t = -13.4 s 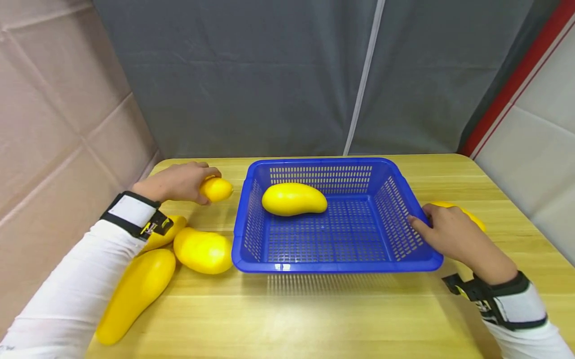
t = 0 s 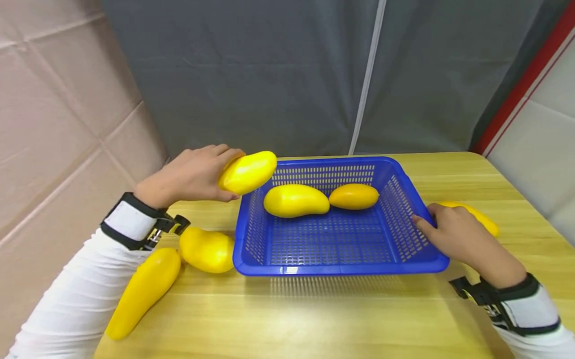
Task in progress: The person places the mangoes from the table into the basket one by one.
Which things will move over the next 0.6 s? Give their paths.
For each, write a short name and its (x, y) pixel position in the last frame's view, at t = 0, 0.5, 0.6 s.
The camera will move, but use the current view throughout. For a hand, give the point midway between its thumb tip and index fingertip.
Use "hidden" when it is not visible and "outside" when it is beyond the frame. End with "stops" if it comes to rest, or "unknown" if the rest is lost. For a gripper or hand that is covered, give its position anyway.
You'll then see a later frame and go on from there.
long yellow mango: (246, 173) (279, 176) (284, 177)
left hand: (238, 177) (273, 177) (277, 179)

